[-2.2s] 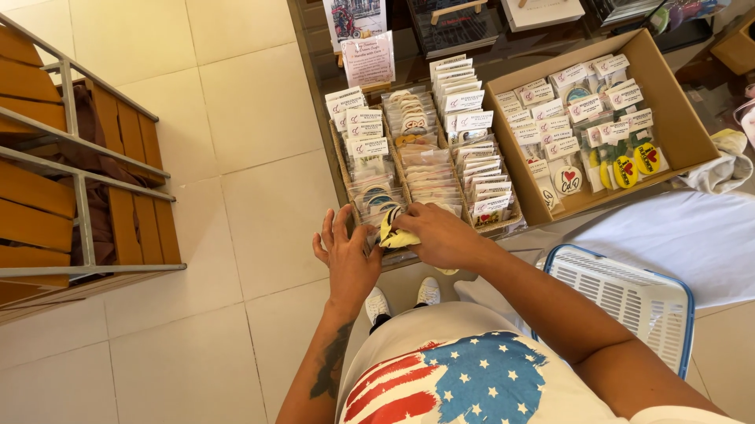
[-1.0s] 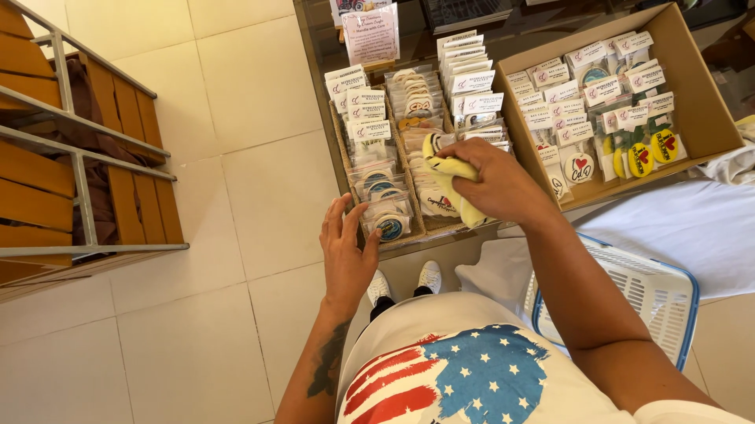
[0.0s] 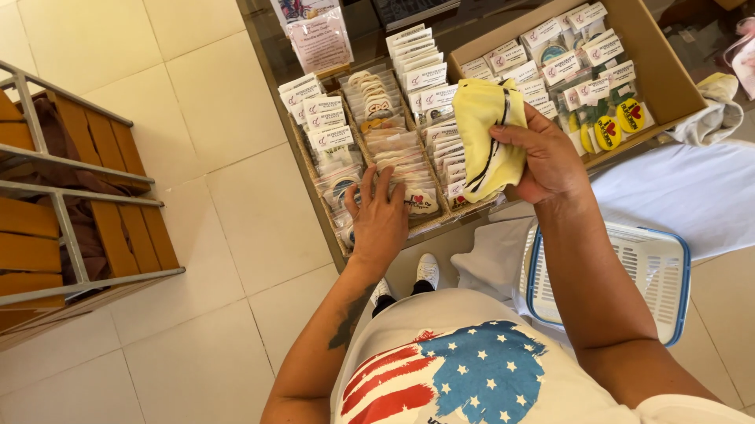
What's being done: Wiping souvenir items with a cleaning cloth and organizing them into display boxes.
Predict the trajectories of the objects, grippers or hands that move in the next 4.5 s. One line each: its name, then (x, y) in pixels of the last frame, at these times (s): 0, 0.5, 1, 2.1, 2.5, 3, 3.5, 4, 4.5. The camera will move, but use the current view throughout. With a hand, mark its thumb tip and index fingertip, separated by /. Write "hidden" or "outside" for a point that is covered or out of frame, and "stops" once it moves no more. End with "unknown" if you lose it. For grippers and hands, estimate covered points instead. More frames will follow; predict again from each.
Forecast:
yellow cleaning cloth: (488, 135) (426, 202) (456, 202) (502, 193) (508, 195) (571, 178) (571, 188) stops
left hand: (405, 206)/(401, 187) (415, 222)/(406, 203) (431, 229)/(430, 205) (490, 218)/(474, 172) (491, 206)/(487, 172) (510, 201)/(530, 185) (508, 198)/(526, 184) (514, 201)/(531, 188) (516, 202)/(533, 188)
right hand: (498, 133)/(500, 105) (429, 211)/(422, 183) (464, 219)/(451, 191) (485, 209)/(505, 174) (502, 206)/(513, 177) (589, 195)/(572, 167) (590, 199)/(573, 176) stops

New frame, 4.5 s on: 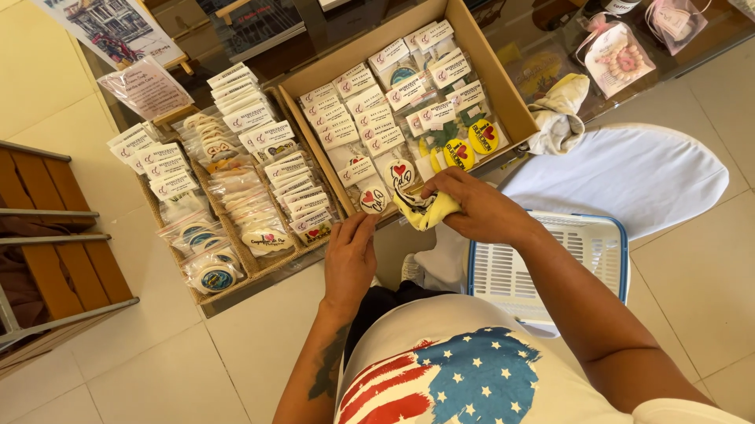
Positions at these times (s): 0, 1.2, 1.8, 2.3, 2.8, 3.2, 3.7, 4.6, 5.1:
yellow cleaning cloth: (426, 208) (421, 206) (430, 177) (436, 174) (437, 172) (443, 172) (433, 141) (466, 163) (406, 178)
white I love CdO keychain packet: (367, 190) (367, 190) (367, 190) (367, 190) (381, 198) (363, 174) (358, 160) (406, 151) (366, 152)
left hand: (369, 230)/(380, 215) (360, 215)/(357, 196) (361, 169)/(365, 160) (364, 175)/(371, 171) (372, 184)/(386, 173) (359, 179)/(358, 159) (351, 163)/(342, 152) (399, 160)/(387, 148) (379, 174)/(368, 157)
right hand: (447, 217)/(426, 197) (445, 218)/(421, 195) (442, 194)/(425, 167) (447, 186)/(435, 159) (446, 184)/(437, 157) (448, 179)/(438, 150) (433, 144)/(438, 118) (465, 168)/(478, 139) (405, 191)/(406, 157)

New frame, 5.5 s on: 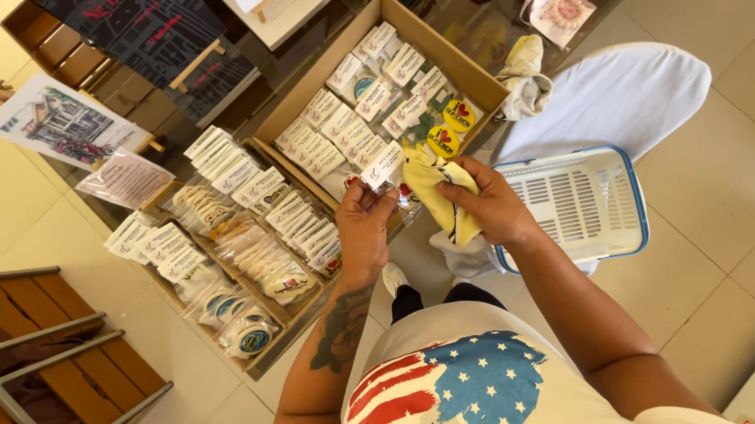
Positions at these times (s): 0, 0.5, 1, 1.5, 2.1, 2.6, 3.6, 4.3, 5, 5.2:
yellow cleaning cloth: (441, 191) (500, 197) (404, 210) (387, 181) (405, 128) (396, 128) (377, 144) (349, 174) (370, 150) (392, 136)
white I love CdO keychain packet: (390, 175) (451, 172) (344, 204) (312, 211) (306, 211) (257, 240) (272, 218) (256, 250) (257, 249) (262, 252)
left hand: (397, 192)/(382, 180) (463, 193)/(443, 178) (350, 217)/(331, 209) (306, 222)/(289, 213) (301, 222)/(267, 216) (255, 256)/(233, 256) (264, 234)/(246, 230) (259, 262)/(234, 261) (259, 244)/(232, 238) (311, 193)/(292, 179)
right hand: (443, 186)/(443, 166) (500, 190)/(495, 171) (404, 209)/(393, 191) (386, 177)/(380, 152) (405, 123)/(396, 106) (396, 121)/(386, 107) (374, 137)/(365, 125) (342, 168)/(331, 156) (368, 144)/(357, 131) (391, 131)/(380, 117)

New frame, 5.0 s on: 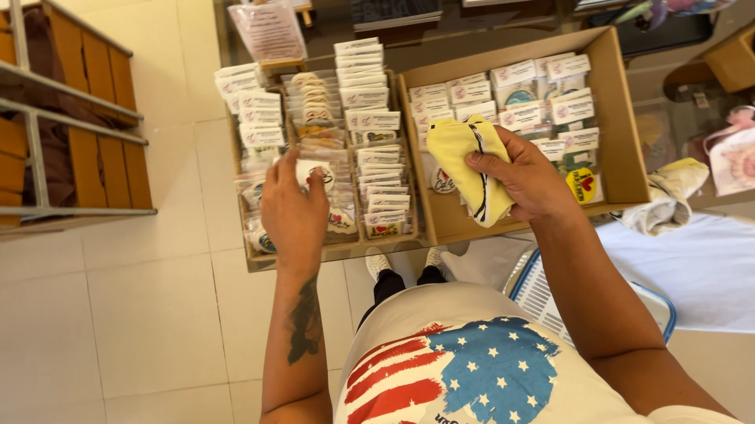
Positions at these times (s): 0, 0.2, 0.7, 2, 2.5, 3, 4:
yellow cleaning cloth: (470, 165) (503, 166) (539, 173) (536, 166) (420, 179) (396, 177) (528, 163)
white I love CdO keychain packet: (439, 172) (439, 172) (437, 159) (482, 174) (339, 162) (310, 169) (309, 174)
left hand: (316, 173)/(298, 151) (394, 165)/(386, 140) (470, 189)/(462, 184) (480, 180)/(474, 139) (332, 173)/(300, 145) (300, 179)/(270, 156) (468, 164)/(477, 138)
right hand: (474, 159)/(472, 140) (501, 163)/(501, 142) (521, 180)/(515, 159) (524, 167)/(523, 144) (418, 168)/(416, 153) (401, 165)/(398, 151) (511, 168)/(511, 147)

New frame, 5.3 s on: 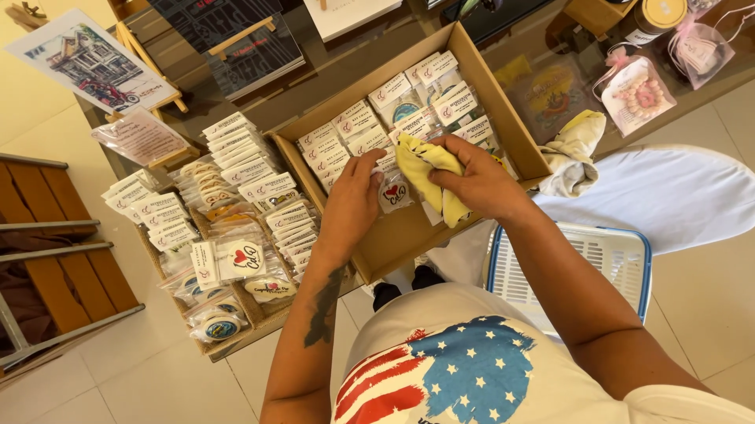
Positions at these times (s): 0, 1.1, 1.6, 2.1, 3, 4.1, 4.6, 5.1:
yellow cleaning cloth: (434, 175) (393, 233) stops
white I love CdO keychain packet: (390, 183) (352, 192) (275, 219) (208, 255) (217, 257) (217, 257) hidden hidden
white I love CdO keychain packet: hidden hidden hidden (336, 200) (348, 196) (327, 195) (232, 242) (243, 241)
left hand: (379, 176)/(385, 151) (332, 184)/(336, 166) (267, 228)/(245, 203) (207, 263)/(182, 247) (317, 205)/(308, 184) (303, 200)/(296, 188) (191, 250)/(184, 240) (220, 252)/(181, 229)
right hand: (436, 182)/(423, 155) (394, 210)/(395, 190) (301, 215)/(301, 200) (236, 242)/(229, 232) (359, 177)/(356, 162) (346, 197)/(338, 184) (250, 242)/(245, 231) (253, 239)/(248, 225)

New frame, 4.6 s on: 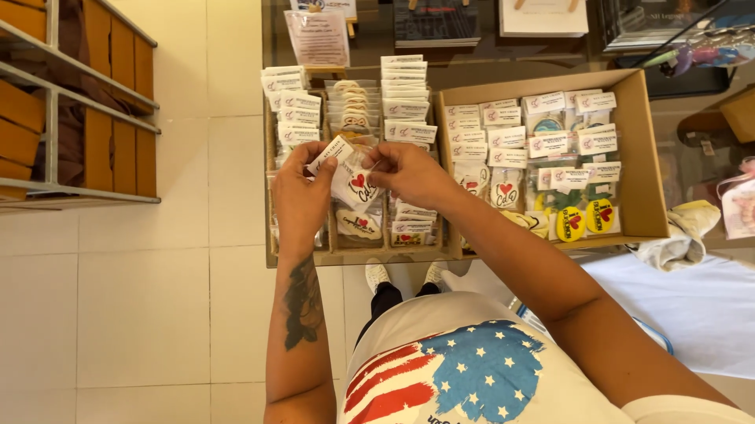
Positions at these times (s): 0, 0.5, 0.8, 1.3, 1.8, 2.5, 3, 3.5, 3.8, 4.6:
white I love CdO keychain packet: (470, 171) (470, 171) (470, 171) (470, 171) (506, 184) (524, 180) (476, 165) (354, 181) (352, 177) (352, 169)
left hand: (333, 161)/(329, 149) (345, 176)/(324, 139) (351, 179)/(330, 141) (468, 180)/(472, 154) (504, 167)/(507, 148) (517, 169)/(522, 159) (462, 159)/(470, 139) (333, 177)/(334, 158) (330, 170)/(328, 152) (435, 173)/(437, 146)
right hand: (371, 180)/(369, 169) (367, 180)/(367, 166) (371, 183)/(368, 161) (505, 180)/(502, 170) (524, 168)/(522, 156) (539, 172)/(534, 154) (500, 174)/(492, 160) (379, 189)/(370, 174) (372, 184)/(364, 165) (452, 168)/(450, 147)

